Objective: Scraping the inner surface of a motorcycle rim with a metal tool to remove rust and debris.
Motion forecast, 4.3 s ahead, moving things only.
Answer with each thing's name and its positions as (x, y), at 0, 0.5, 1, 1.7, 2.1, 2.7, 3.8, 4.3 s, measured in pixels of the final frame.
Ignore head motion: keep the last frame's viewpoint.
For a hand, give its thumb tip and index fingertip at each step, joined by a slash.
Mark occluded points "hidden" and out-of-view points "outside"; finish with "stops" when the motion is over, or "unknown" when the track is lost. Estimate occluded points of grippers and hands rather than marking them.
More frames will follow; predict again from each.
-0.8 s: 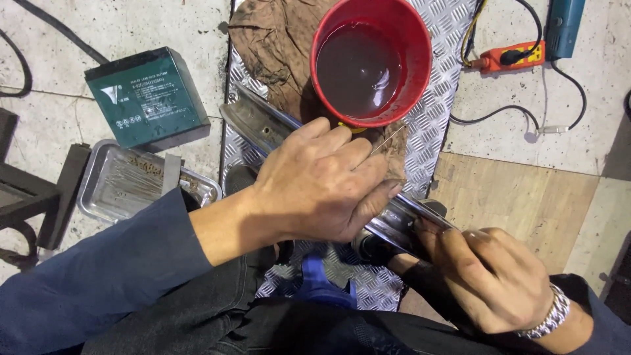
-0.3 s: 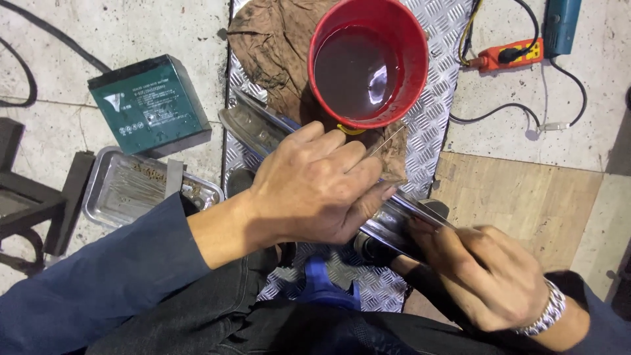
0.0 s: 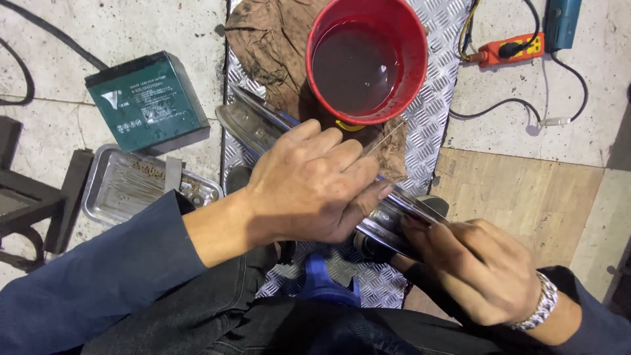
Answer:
chrome motorcycle wheel rim: (350, 187) (358, 196) (369, 195) (371, 199) (368, 196) (370, 197) (386, 193) (401, 121)
small dark scraper: hidden (406, 226) (408, 233) (409, 239) (407, 226) (403, 222) (448, 183) (505, 93)
left hand: (386, 186)/(357, 174) (386, 184)/(356, 178) (384, 184)/(345, 182) (386, 185)/(351, 182) (389, 188)/(351, 185) (386, 178)/(350, 177) (360, 119)/(331, 134) (380, 11)/(335, 55)
right hand: (399, 252)/(421, 235) (412, 257)/(409, 235) (423, 257)/(412, 238) (416, 256)/(419, 243) (408, 248)/(420, 235) (418, 236)/(401, 224) (466, 184)/(456, 181) (515, 92)/(513, 94)

